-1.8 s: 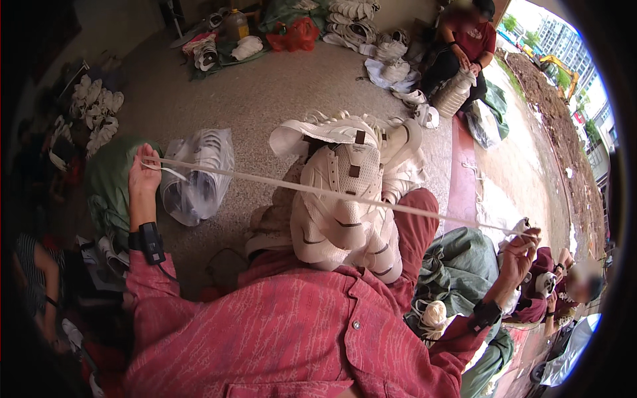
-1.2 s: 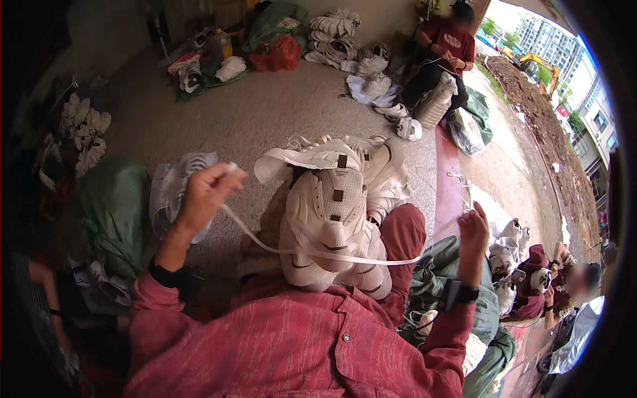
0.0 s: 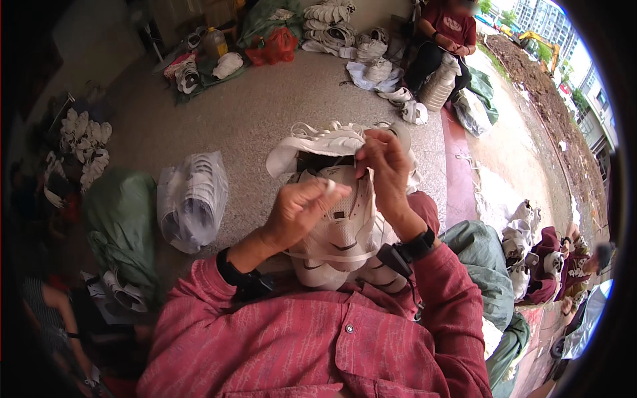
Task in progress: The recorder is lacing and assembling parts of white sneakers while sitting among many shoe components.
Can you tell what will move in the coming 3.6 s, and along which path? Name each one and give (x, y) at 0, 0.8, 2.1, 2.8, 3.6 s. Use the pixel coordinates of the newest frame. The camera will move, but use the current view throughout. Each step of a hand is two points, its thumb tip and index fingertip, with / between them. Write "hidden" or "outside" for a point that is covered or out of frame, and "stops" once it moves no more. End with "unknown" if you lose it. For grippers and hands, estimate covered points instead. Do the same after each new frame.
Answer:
left hand: (336, 195)/(343, 195) (322, 223)/(331, 214) (334, 221)/(332, 214) stops
right hand: (371, 142)/(364, 134) (373, 223)/(370, 216) (363, 230)/(357, 219) (370, 233)/(355, 220) (369, 233)/(354, 217)

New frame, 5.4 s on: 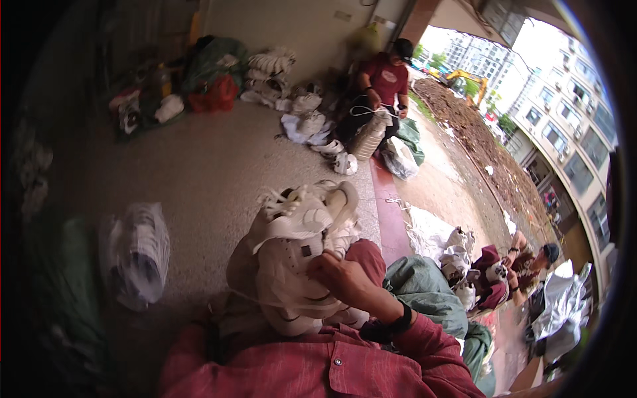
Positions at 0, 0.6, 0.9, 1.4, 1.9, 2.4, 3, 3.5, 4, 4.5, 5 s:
white flat shoelace: (284, 303) (298, 293) (295, 294) (293, 293) (309, 315) stops
stack of unlaced white sneaker uppers: (297, 279) (324, 276) (320, 275) (321, 275) (302, 293) (310, 299) (307, 295) (311, 293) (310, 296) (324, 273) (320, 289)
laced white sneaker upper: (291, 216) (291, 216) (291, 216) (291, 216) (289, 231) (309, 238) (310, 239) (317, 237) (314, 239) (334, 184) (331, 223)
speckled beige lap cloth: (239, 289) (289, 273) (289, 271) (270, 275) (249, 281) (257, 236) (218, 250) (268, 301) stops
left hand: (229, 252)/(238, 258) (243, 300)/(244, 300) (250, 302)/(249, 297) (233, 260)/(227, 255) (255, 241)/(257, 240) (304, 181)/(299, 184) (279, 241)/(273, 225) (295, 306)/(297, 287) (271, 195)/(294, 201) (308, 229)/(302, 202) (307, 212)/(307, 199)
right hand: (317, 274)/(315, 271) (348, 262)/(352, 264) (345, 263)/(348, 263) (346, 260)/(348, 260) (308, 272)/(318, 234) (325, 274)/(342, 252) (330, 272)/(345, 253) (334, 270)/(349, 253) (329, 266)/(341, 229) (354, 165)/(340, 181) (341, 233)/(340, 214)

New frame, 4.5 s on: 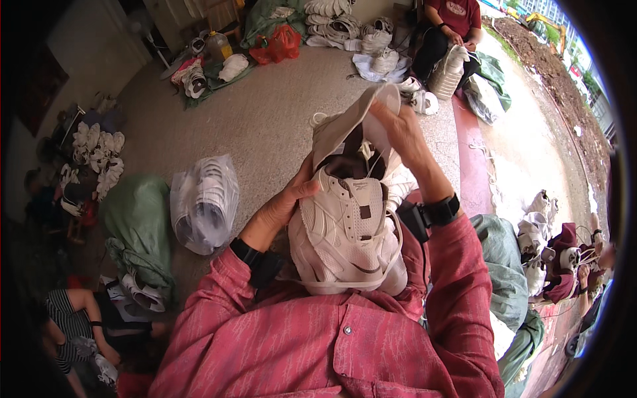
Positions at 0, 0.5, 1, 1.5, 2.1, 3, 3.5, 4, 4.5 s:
stack of unlaced white sneaker uppers: (343, 229) (346, 246) (334, 231) (339, 239) (337, 231) (339, 234) (339, 234) (340, 219) (338, 217)
laced white sneaker upper: (353, 124) (354, 170) (398, 158) (379, 163) (399, 175) (403, 169) stops
left hand: (315, 179)/(328, 149) (323, 159)/(329, 145) (370, 147)/(357, 136) (342, 199)/(326, 182) (314, 180)/(303, 193) (318, 249)/(313, 234) (306, 239)/(290, 237) (320, 154)/(321, 159) (312, 159)/(322, 166)
right hand: (372, 99)/(368, 120) (374, 181)/(374, 159) (391, 176)/(373, 172) (384, 233)/(388, 229) (425, 163)/(431, 162) (378, 258)/(379, 242) (381, 222)/(391, 217) (354, 156)/(359, 161) (365, 165)/(368, 162)

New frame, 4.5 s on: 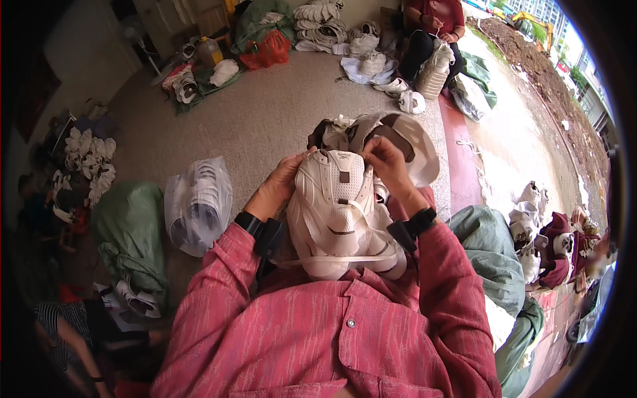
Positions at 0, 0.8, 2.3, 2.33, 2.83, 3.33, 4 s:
white flat shoelace: (338, 260) (344, 259) (351, 207) (351, 206) (341, 205) (341, 208) (348, 217)
stack of unlaced white sneaker uppers: (336, 207) (335, 215) (339, 214) (339, 214) (339, 214) (339, 214) (335, 221)
left hand: (312, 150)/(321, 157) (325, 188)/(326, 177) (205, 181)/(207, 174) (199, 187)/(200, 180) (145, 238)/(143, 229) (229, 175)/(236, 167) (344, 208)/(345, 194)
right hand: (362, 156)/(365, 153) (358, 213)/(356, 202) (557, 270)/(553, 269) (557, 271)/(555, 266) (522, 274)/(522, 266) (455, 203)/(455, 196) (358, 218)/(358, 219)

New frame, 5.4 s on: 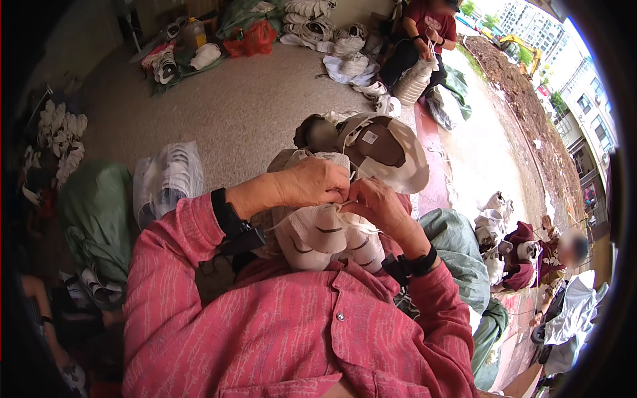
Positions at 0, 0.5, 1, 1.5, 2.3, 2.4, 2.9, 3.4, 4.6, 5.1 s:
white flat shoelace: (340, 207) (319, 200) (323, 200) (315, 199) (326, 201) (339, 204) (317, 201) (315, 201) (339, 138) (338, 147)
left hand: (341, 202)/(341, 195) (283, 162)/(296, 161) (292, 194)/(299, 199) (303, 200)/(298, 207) (319, 193)/(317, 178) (321, 195)/(326, 172) (304, 205)/(313, 188) (308, 202)/(310, 192) (338, 142)/(347, 138) (329, 145)/(337, 141)
right hand: (343, 211)/(355, 198) (337, 195)/(345, 191) (358, 200)/(345, 196) (330, 211)/(327, 203) (335, 204)/(330, 199) (350, 191)/(340, 185) (337, 160)/(327, 173) (323, 190)/(319, 196) (354, 129)/(347, 127) (350, 131)/(343, 117)

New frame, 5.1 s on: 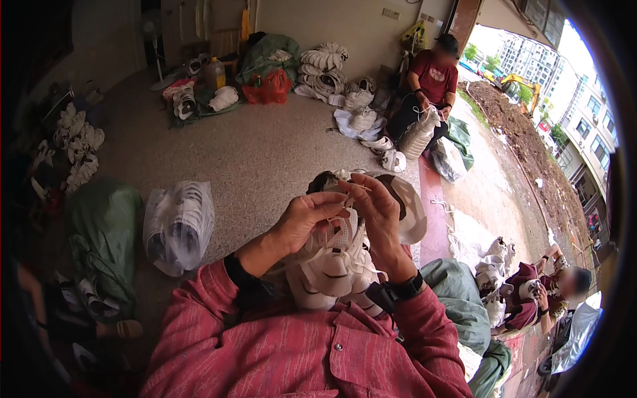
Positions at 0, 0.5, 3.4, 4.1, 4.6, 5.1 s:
white flat shoelace: (345, 204) (338, 217) hidden (338, 243) (343, 249) (339, 260)
stack of unlaced white sneaker uppers: (330, 254) (330, 254) (323, 266) (325, 258) (322, 263) (320, 265)
left hand: (338, 202)/(345, 199) (342, 210)/(347, 208) (348, 251)/(355, 234) (222, 199)/(223, 208) (342, 243)/(343, 236) (338, 246)/(340, 237)
right hand: (357, 190)/(352, 178) (345, 203)/(339, 184) unknown

